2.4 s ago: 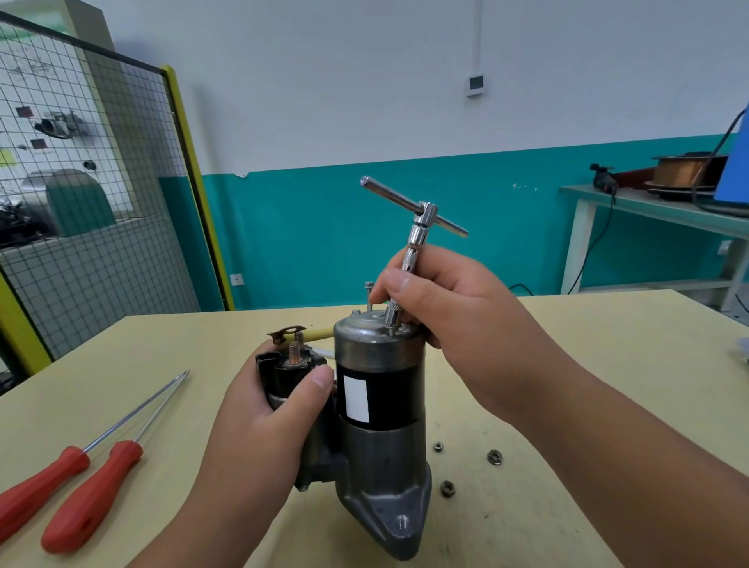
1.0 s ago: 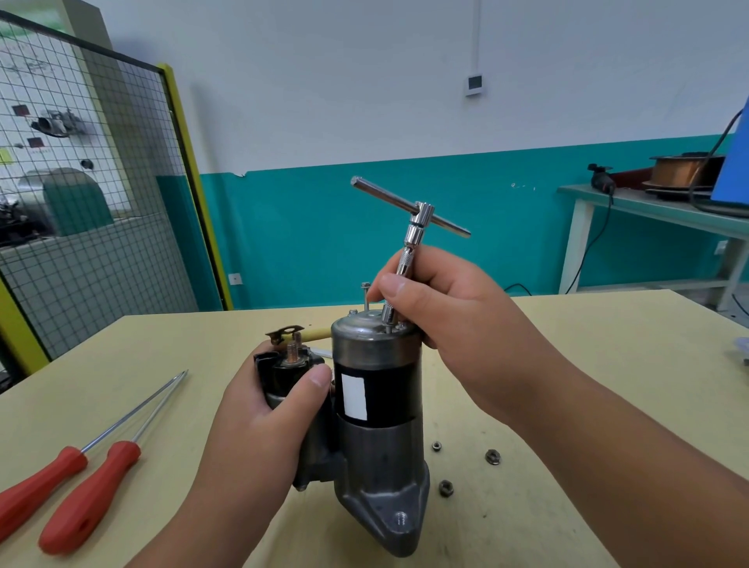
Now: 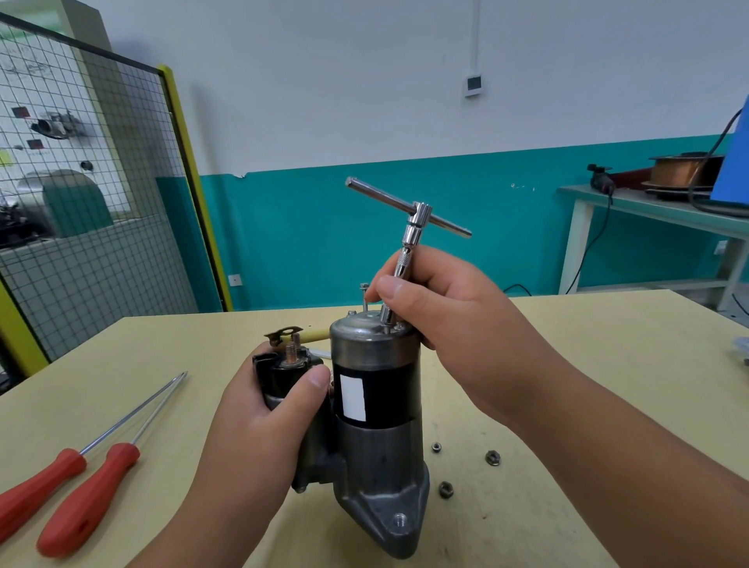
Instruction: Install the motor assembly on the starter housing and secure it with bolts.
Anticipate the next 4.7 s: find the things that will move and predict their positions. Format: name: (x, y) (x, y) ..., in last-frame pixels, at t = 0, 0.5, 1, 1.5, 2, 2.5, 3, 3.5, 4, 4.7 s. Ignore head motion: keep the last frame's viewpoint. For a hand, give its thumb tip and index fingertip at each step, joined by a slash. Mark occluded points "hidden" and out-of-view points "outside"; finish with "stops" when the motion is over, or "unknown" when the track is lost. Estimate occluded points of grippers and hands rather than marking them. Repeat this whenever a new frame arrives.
left hand: (315, 371)/(317, 352) (315, 372)/(316, 350) (314, 374)/(317, 348) (313, 374)/(317, 351) (321, 375)/(322, 356) (314, 380)/(318, 366) (310, 386)/(312, 353) (313, 385)/(315, 354) (313, 384)/(315, 352) (312, 392)/(314, 353)
right hand: (378, 278)/(364, 294) (379, 280)/(365, 295) (378, 282)/(366, 294) (376, 284)/(364, 292) (375, 287)/(366, 294) (387, 266)/(366, 295) (384, 270)/(369, 303) (382, 272)/(371, 311) (385, 268)/(362, 306) (384, 278)/(371, 320)

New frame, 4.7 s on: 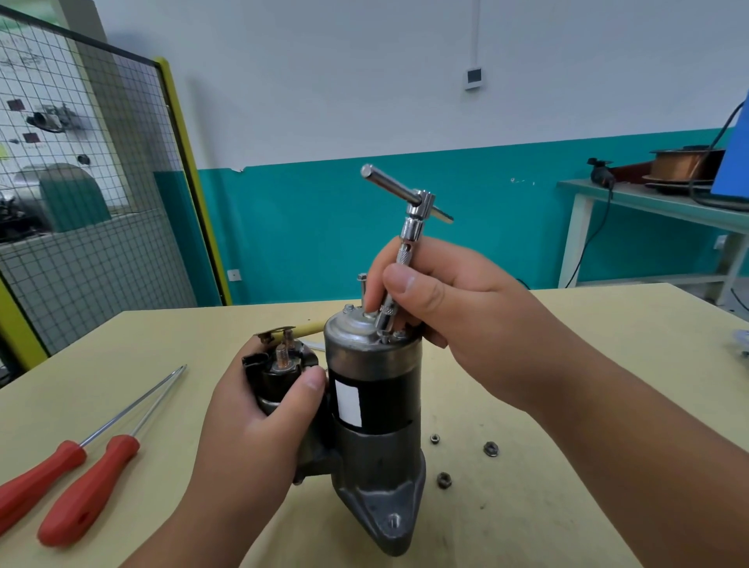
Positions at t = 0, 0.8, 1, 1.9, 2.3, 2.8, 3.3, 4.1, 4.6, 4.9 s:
chrome T-handle socket wrench: (408, 240) (387, 244) (386, 245) (390, 240) (395, 244) (392, 239) (397, 237) (399, 241) (395, 240) (389, 240)
left hand: (309, 382)/(312, 344) (311, 373)/(311, 339) (313, 371)/(308, 336) (309, 364)/(306, 338) (307, 364)/(307, 341) (308, 365)/(309, 344) (318, 372)/(320, 346) stops
right hand: (381, 267)/(368, 310) (360, 270)/(347, 310) (360, 269)/(348, 309) (369, 265)/(343, 303) (369, 265)/(345, 300) (365, 266)/(337, 288) (365, 263)/(360, 305) (379, 263)/(360, 299) (387, 261)/(358, 294) (374, 267)/(363, 294)

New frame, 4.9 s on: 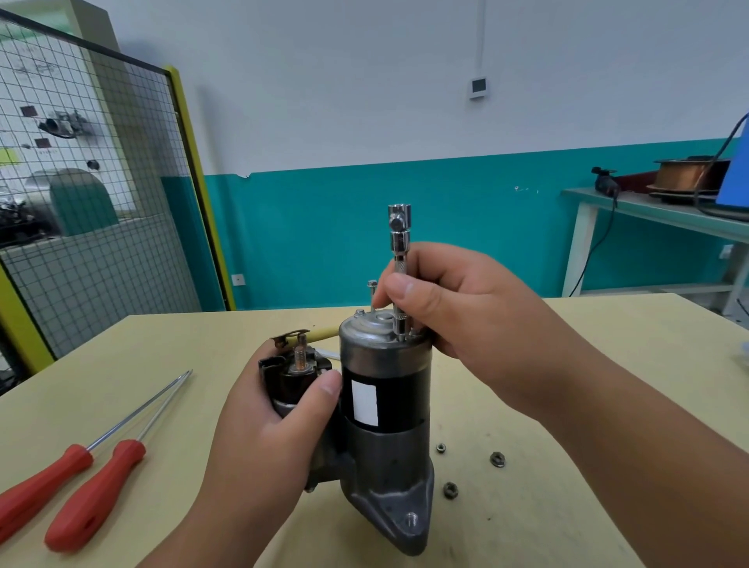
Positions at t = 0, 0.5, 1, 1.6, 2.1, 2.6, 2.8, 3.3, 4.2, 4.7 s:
chrome T-handle socket wrench: (400, 251) (402, 249) (399, 245) (397, 245) (400, 247) (410, 247) (414, 245) (425, 248) (417, 247) (409, 247)
right hand: (386, 277)/(374, 303) (389, 272)/(378, 300) (386, 278)/(363, 296) (394, 272)/(362, 294) (383, 272)/(385, 299) (381, 276)/(383, 296) (401, 268)/(366, 287) (398, 272)/(372, 296) (398, 266)/(376, 297) (386, 276)/(380, 303)

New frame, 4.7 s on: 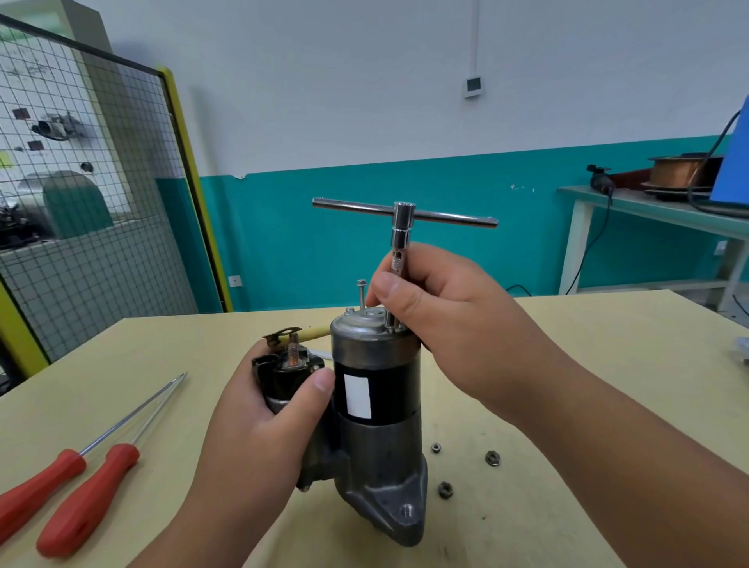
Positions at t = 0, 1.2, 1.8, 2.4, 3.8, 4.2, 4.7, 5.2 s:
black and gray starter motor: (365, 423) (360, 416) (359, 414) (360, 415) (370, 439) stops
chrome T-handle socket wrench: (399, 247) (390, 245) (387, 244) (394, 244) (409, 257) (409, 258) (424, 259) (412, 259)
left hand: (320, 378)/(318, 348) (316, 369)/(317, 354) (317, 363)/(317, 360) (314, 368)/(313, 355) (321, 388)/(326, 360) stops
right hand: (376, 277)/(371, 303) (367, 292)/(355, 294) (365, 294)/(355, 294) (385, 268)/(358, 293) (403, 263)/(379, 297) (397, 267)/(382, 299) (392, 271)/(394, 299) (390, 265)/(389, 306)

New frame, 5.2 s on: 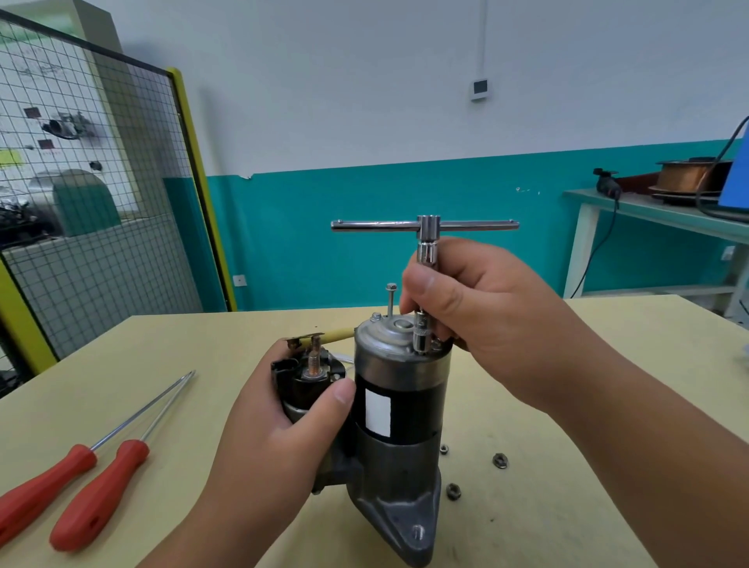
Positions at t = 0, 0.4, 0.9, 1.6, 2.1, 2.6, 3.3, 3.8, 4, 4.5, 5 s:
chrome T-handle socket wrench: (427, 261) (423, 261) (434, 260) (435, 253) (433, 258) (419, 258) (423, 257) (421, 256) (419, 256) (435, 240) (429, 255)
right hand: (405, 266)/(403, 307) (404, 275)/(401, 309) (407, 273)/(397, 308) (418, 241)/(399, 299) (410, 267)/(401, 307) (391, 280)/(400, 305) (410, 256)/(396, 306) (415, 253)/(419, 315) (416, 254)/(408, 316) (434, 243)/(415, 290) (415, 265)/(400, 304)

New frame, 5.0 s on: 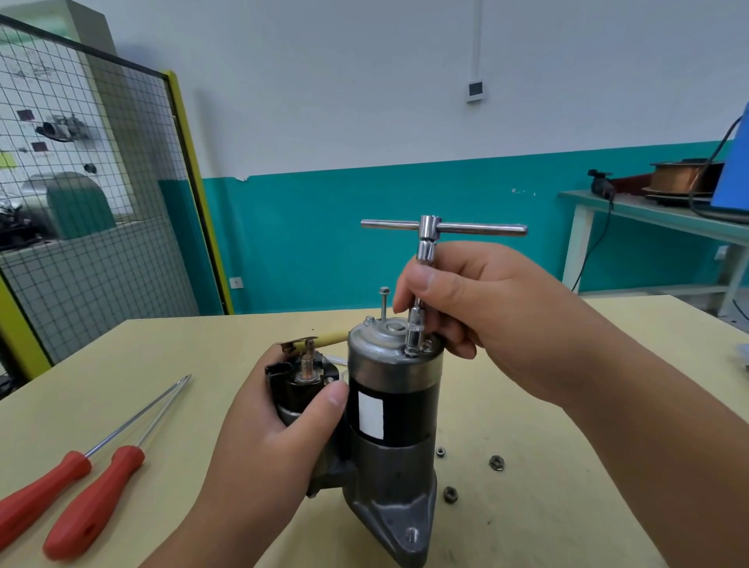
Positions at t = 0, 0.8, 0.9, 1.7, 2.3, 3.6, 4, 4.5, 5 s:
black and gray starter motor: (378, 443) (374, 438) (374, 438) (375, 437) (374, 437) (371, 434) (369, 430) (366, 427) (366, 423)
chrome T-handle socket wrench: (425, 260) (421, 262) (417, 262) (405, 264) (398, 264) (405, 262) (404, 259) (399, 256) (399, 254)
left hand: (329, 392)/(334, 362) (328, 389)/(330, 359) (328, 389)/(329, 359) (330, 388)/(330, 356) (325, 388)/(328, 357) (323, 386)/(324, 355) (322, 377)/(319, 355) stops
right hand: (410, 270)/(396, 309) (405, 280)/(381, 309) (403, 278)/(379, 310) (389, 284)/(382, 313) (387, 287)/(396, 312) (392, 282)/(385, 310) (388, 282)/(386, 306) (377, 284)/(383, 302) (379, 286)/(381, 300)

